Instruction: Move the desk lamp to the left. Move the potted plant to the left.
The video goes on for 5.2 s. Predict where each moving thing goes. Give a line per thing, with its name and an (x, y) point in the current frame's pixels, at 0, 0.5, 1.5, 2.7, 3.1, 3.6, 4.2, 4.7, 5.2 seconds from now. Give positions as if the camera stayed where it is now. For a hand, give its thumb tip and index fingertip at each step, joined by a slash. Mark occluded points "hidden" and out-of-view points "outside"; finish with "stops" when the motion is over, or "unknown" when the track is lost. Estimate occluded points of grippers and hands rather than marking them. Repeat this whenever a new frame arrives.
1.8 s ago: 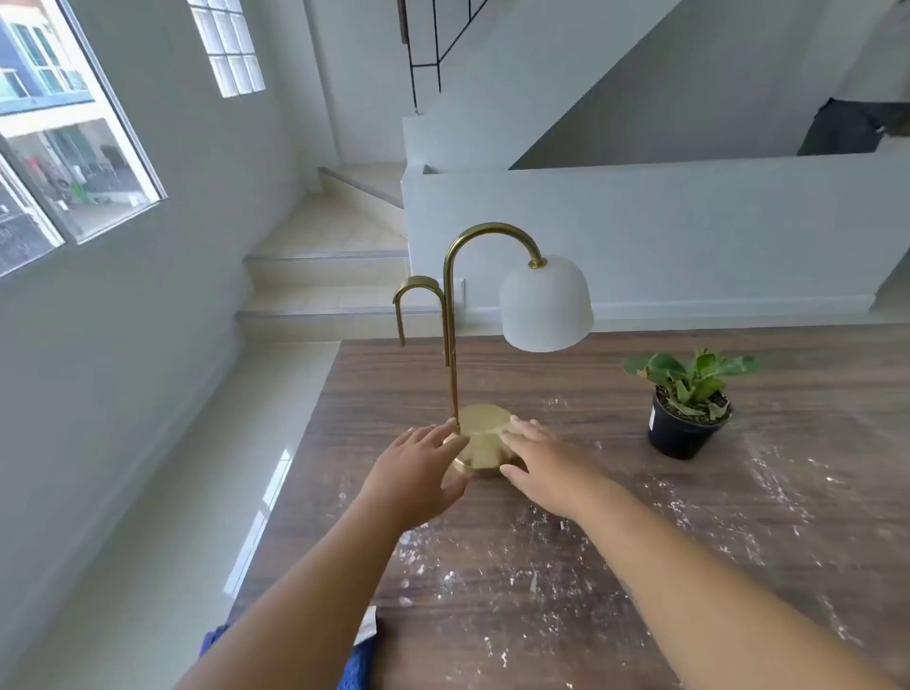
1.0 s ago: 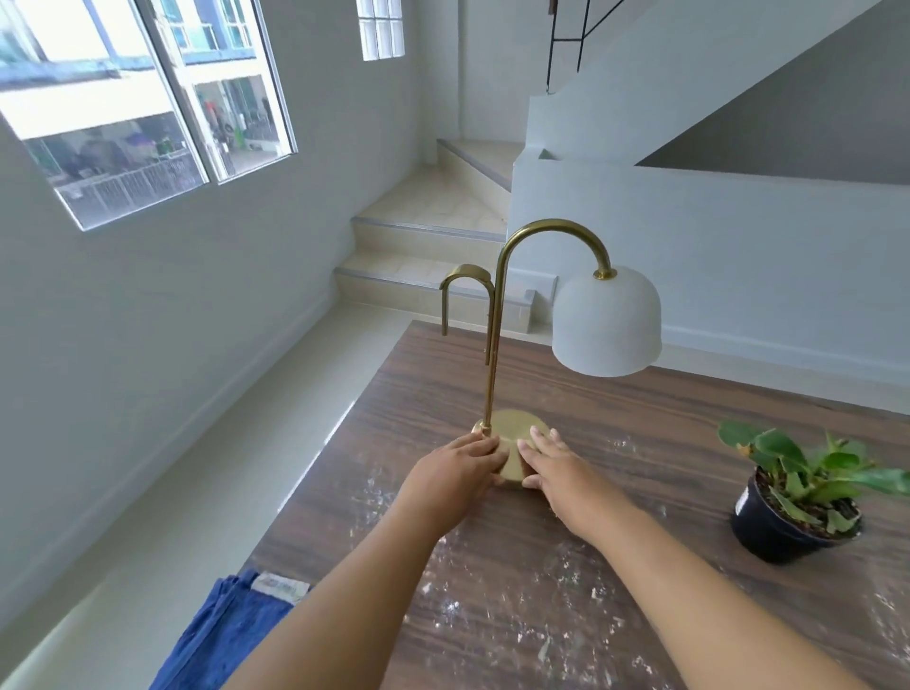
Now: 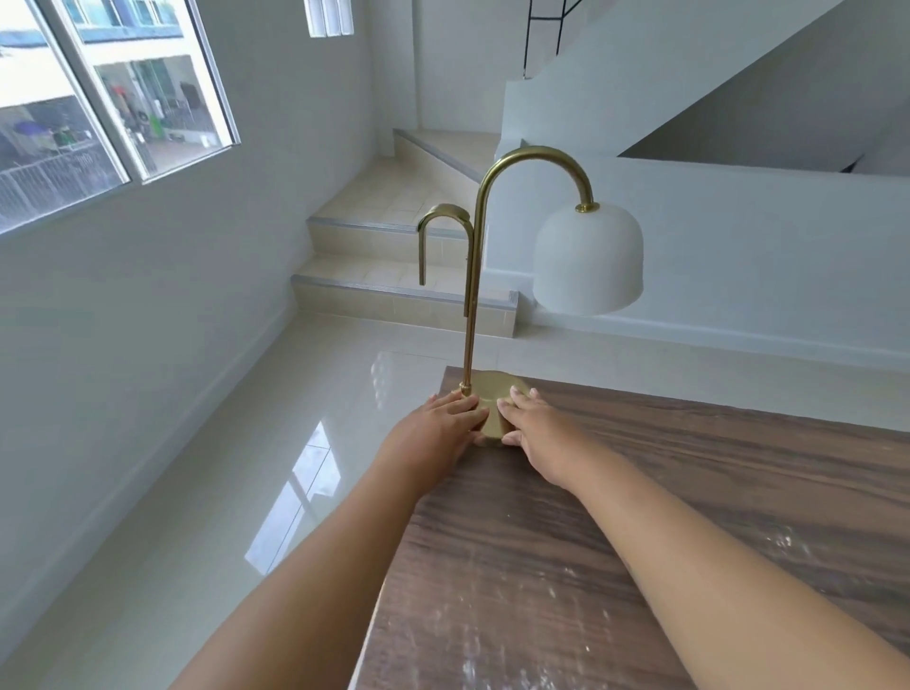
small plant in black pot: outside outside outside outside (866, 516) (633, 401) (620, 400) stops
left hand: (480, 430)/(490, 400) (500, 438)/(494, 393) outside outside outside/(866, 504) (650, 435)/(599, 384) (622, 441)/(578, 410) (563, 644)/(559, 675) outside
right hand: (514, 430)/(500, 395) (550, 436)/(549, 390) outside outside outside (659, 430)/(665, 386) (668, 442)/(670, 412) (696, 613)/(698, 640) outside

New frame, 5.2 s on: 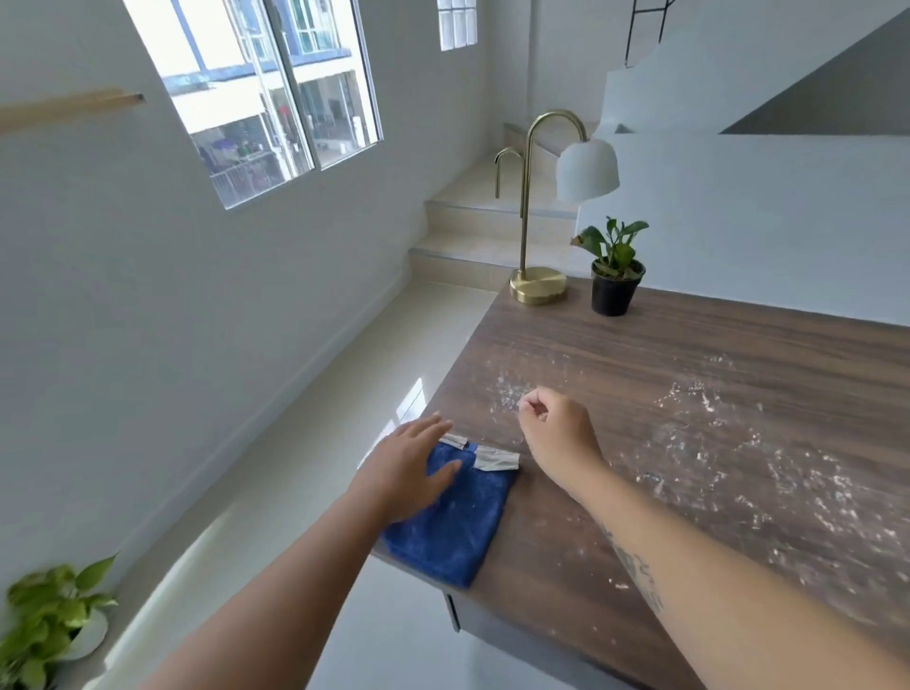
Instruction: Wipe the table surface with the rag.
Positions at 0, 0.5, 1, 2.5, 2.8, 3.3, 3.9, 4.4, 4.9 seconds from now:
blue rag with white tags: (452, 515) (456, 511) (523, 535) (502, 533) (601, 538) (699, 607) (753, 624) (787, 639) (629, 576)
left hand: (456, 461)/(450, 418) (457, 497)/(460, 441) (529, 520)/(524, 461) (445, 449)/(463, 425) (448, 448)/(464, 427) (462, 465)/(470, 456) (531, 510)/(531, 476) stops
right hand: (525, 406)/(516, 415) (496, 490)/(507, 452) (568, 515)/(575, 474) (475, 529)/(478, 501) (583, 517)/(588, 489) (664, 560)/(687, 573) (713, 572)/(737, 582) (739, 600)/(755, 600) (587, 546)/(603, 543)

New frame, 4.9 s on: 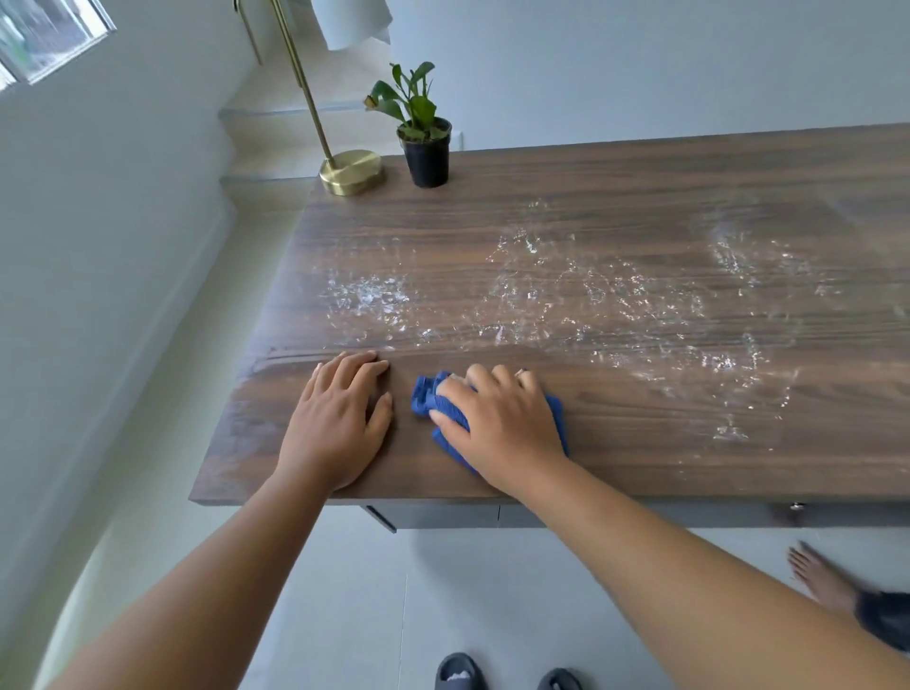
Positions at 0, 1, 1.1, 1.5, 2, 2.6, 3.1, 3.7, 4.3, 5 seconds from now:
blue rag with white tags: (483, 420) (526, 438) (548, 439) (732, 450) (783, 394) (805, 397) (699, 418) (761, 391) (718, 427) (643, 484)
left hand: (387, 395)/(382, 368) (391, 402)/(391, 385) (418, 404)/(421, 388) (557, 412)/(551, 384) (558, 411)/(548, 381) (555, 407)/(546, 379) (562, 407)/(550, 379) (555, 405)/(546, 376) (549, 405)/(547, 377) (546, 402)/(553, 379)
right hand: (441, 409)/(457, 401) (492, 432)/(503, 421) (514, 435)/(524, 425) (693, 440)/(707, 434) (744, 374)/(759, 366) (763, 376)/(776, 372) (664, 420)/(652, 404) (718, 377)/(719, 373) (678, 407)/(669, 406) (599, 473)/(598, 468)

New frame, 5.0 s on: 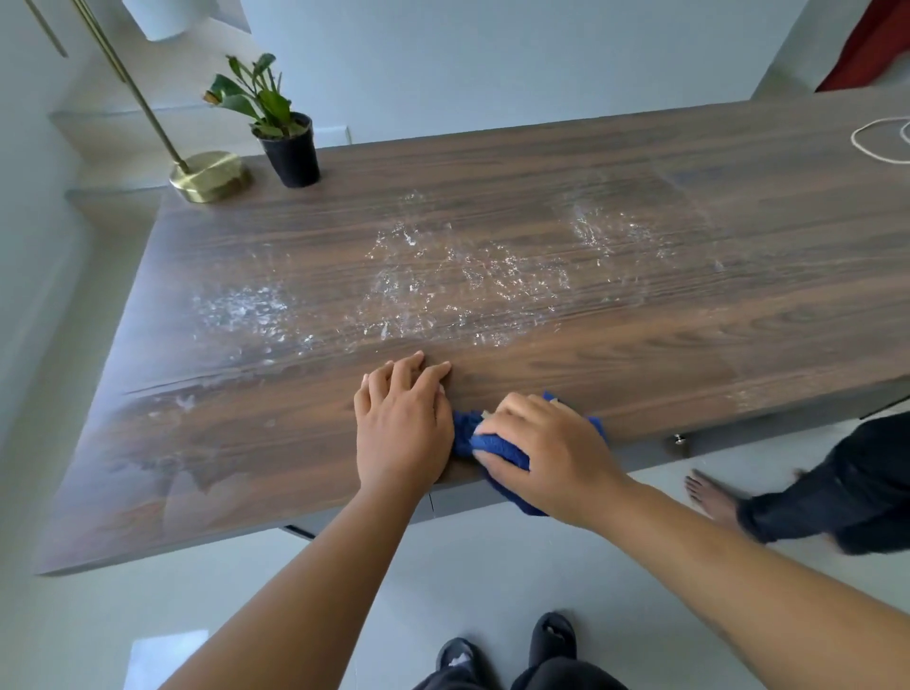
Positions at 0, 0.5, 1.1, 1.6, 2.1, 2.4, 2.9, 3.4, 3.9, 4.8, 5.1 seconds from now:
blue rag with white tags: (523, 451) (535, 451) (563, 435) (670, 368) (728, 320) (733, 317) (656, 248) (593, 178) (684, 305) (637, 234) (594, 179)
left hand: (433, 390)/(440, 366) (435, 393)/(445, 366) (441, 395)/(447, 371) (526, 388)/(521, 376) (606, 350)/(591, 337) (611, 349)/(593, 338) (612, 357)/(598, 339) (611, 361)/(602, 338) (593, 342)/(595, 334) (516, 224)/(493, 196) (498, 187)/(478, 168)
right hand: (483, 449)/(485, 444) (499, 457)/(497, 451) (531, 444)/(526, 432) (636, 365)/(637, 353) (700, 317)/(691, 304) (695, 326)/(685, 323) (621, 233)/(626, 247) (565, 162)/(574, 175) (645, 287)/(652, 305) (601, 227)/(605, 207) (563, 170)/(571, 156)

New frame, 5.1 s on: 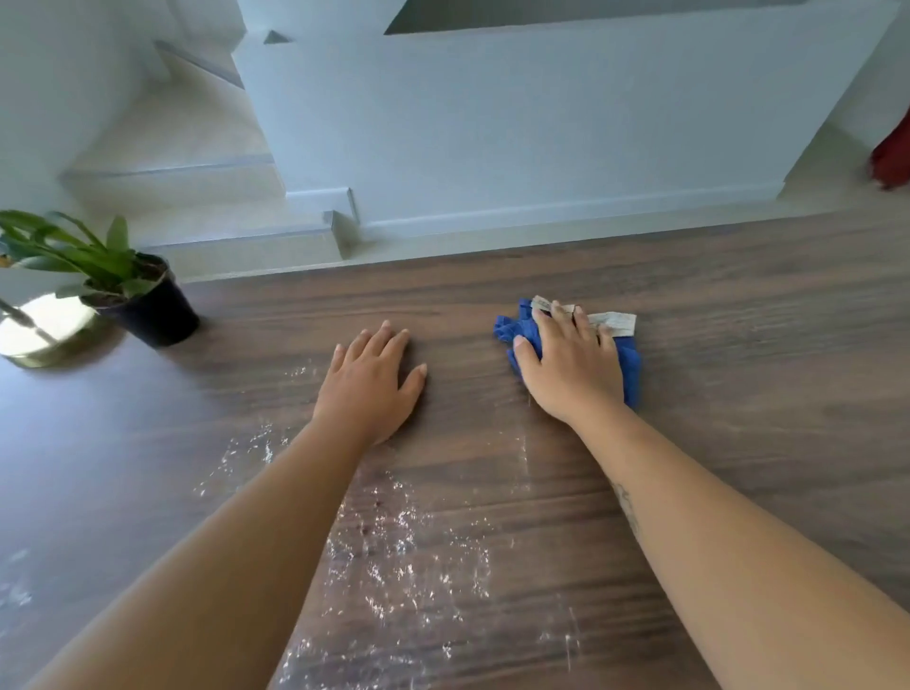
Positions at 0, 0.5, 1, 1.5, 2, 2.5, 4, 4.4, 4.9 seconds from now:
blue rag with white tags: (569, 350) (572, 314) (529, 384) (500, 271) (529, 405) (552, 492) (520, 498) (508, 442) (474, 295)
left hand: (421, 365)/(403, 326) (417, 351)/(398, 316) (413, 350)/(397, 317) (414, 350)/(399, 319) (414, 352)/(398, 321) (413, 353)/(397, 318) (401, 352)/(398, 320) stops
right hand: (521, 339)/(539, 309) (526, 312)/(536, 282) (504, 418)/(481, 376) (459, 275)/(460, 254) (485, 420)/(473, 383) (495, 495)/(496, 442) (462, 513)/(466, 457) (451, 442)/(465, 395) (432, 294)/(436, 273)

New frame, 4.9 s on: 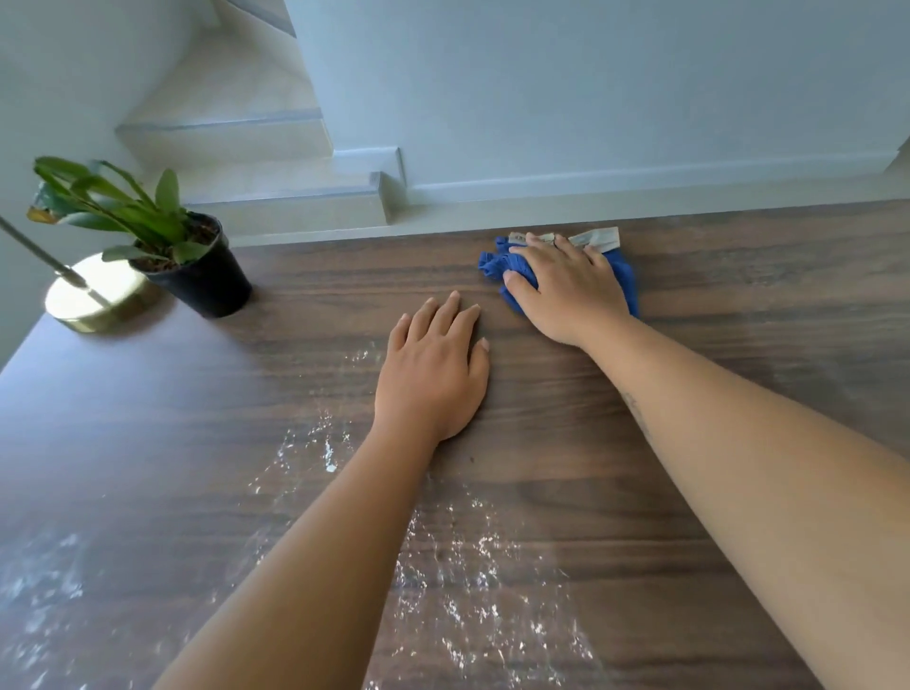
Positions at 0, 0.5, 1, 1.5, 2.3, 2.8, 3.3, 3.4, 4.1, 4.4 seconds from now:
blue rag with white tags: (562, 276) (591, 363) outside outside (632, 616) outside (566, 473) (542, 435) (467, 687) outside
left hand: (481, 339)/(472, 305) (471, 348)/(469, 321) (335, 634)/(328, 530) (333, 649)/(324, 548) (333, 647)/(322, 553) (330, 651)/(323, 551) (331, 644)/(323, 549) (330, 645)/(323, 549) (244, 669)/(256, 611) outside/(66, 678)
right hand: (513, 272)/(516, 247) (534, 368)/(528, 331) outside/(573, 601) outside/(549, 676) (552, 602)/(561, 518) outside (499, 457)/(519, 400) (481, 423)/(493, 376) (399, 675)/(414, 597) outside

